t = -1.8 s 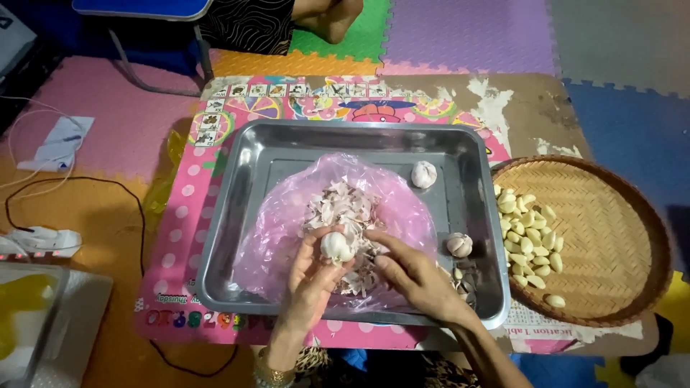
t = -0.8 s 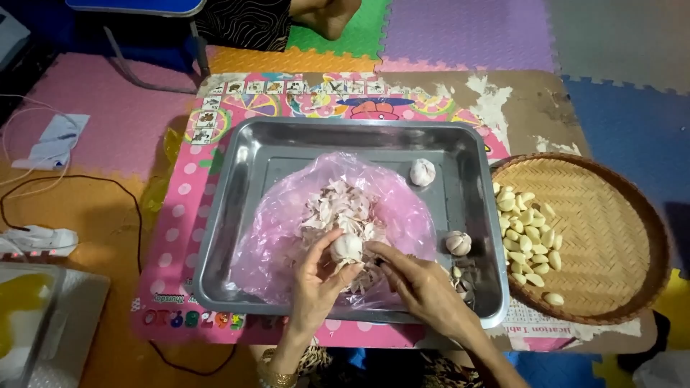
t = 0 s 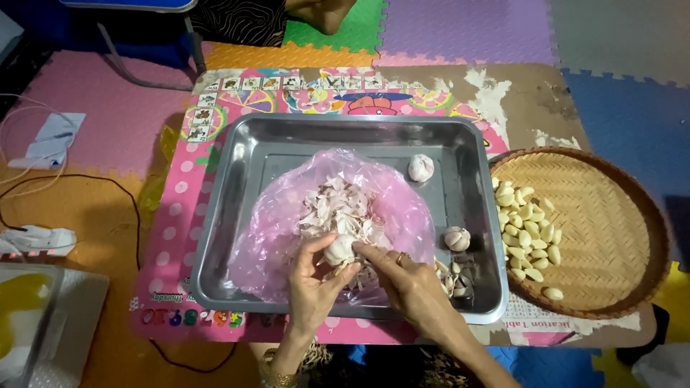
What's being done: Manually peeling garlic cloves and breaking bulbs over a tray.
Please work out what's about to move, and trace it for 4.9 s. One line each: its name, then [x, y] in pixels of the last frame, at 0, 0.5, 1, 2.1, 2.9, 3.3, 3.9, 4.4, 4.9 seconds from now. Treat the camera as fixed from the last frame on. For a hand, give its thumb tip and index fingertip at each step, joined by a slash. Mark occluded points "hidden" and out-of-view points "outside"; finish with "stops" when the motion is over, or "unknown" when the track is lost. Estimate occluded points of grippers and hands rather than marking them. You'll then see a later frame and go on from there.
right hand: [378, 280]/[360, 244] [375, 273]/[356, 241] [378, 262]/[367, 233] [385, 258]/[372, 227] [387, 256]/[373, 228] [377, 273]/[361, 240] [387, 260]/[374, 227] [381, 269]/[368, 247] [380, 273]/[368, 237]

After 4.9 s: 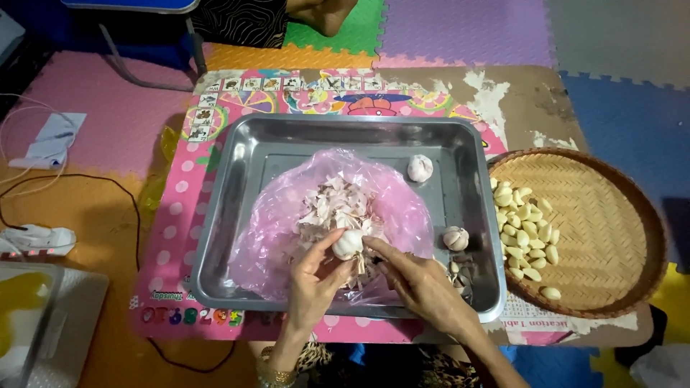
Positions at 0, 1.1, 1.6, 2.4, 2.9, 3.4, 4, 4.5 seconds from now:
right hand: [381, 272]/[369, 237] [385, 262]/[370, 236] [382, 275]/[364, 239] [385, 259]/[372, 234] [380, 274]/[364, 240] [386, 264]/[366, 235] [384, 273]/[368, 239] [385, 270]/[371, 237]

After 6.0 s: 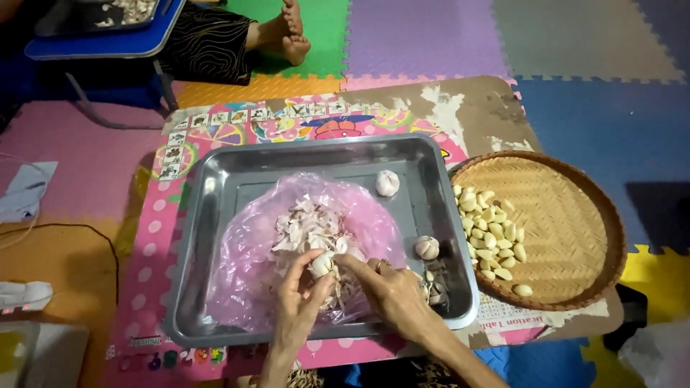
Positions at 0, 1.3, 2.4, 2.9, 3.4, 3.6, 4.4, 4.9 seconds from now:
left hand: [331, 280]/[322, 250] [326, 282]/[320, 249] [325, 283]/[316, 249] [327, 284]/[315, 255] [327, 286]/[318, 257] [329, 287]/[320, 258] [332, 290]/[319, 257] [332, 290]/[322, 266]

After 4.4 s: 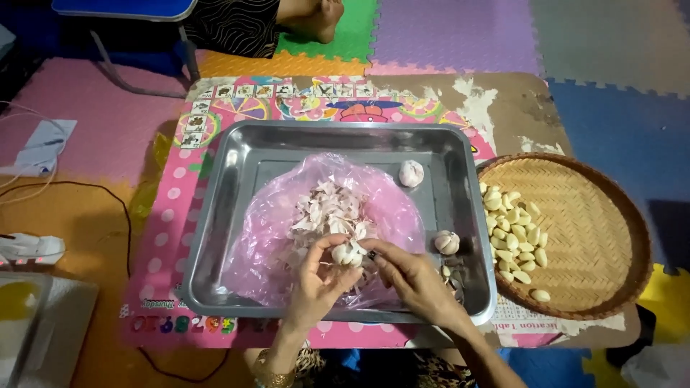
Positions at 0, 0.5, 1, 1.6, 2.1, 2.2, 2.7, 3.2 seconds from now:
white garlic bulb: [347, 254] [350, 255] [346, 254] [341, 252] [338, 253] [336, 251] [339, 249] [337, 244]
small knife: [370, 254] [371, 250] [366, 257] hidden hidden hidden [386, 245] hidden
left hand: [358, 272]/[346, 238] [357, 273]/[349, 247] [356, 271]/[344, 244] [349, 264]/[340, 242] [346, 266]/[338, 242] [344, 264]/[336, 239] [345, 267]/[335, 236] [343, 261]/[332, 231]
right hand: [379, 265]/[362, 244] [380, 265]/[366, 238] [373, 272]/[359, 244] [371, 276]/[355, 240] [389, 255]/[374, 219] [388, 255]/[376, 223] [381, 257]/[379, 233] [385, 267]/[375, 236]

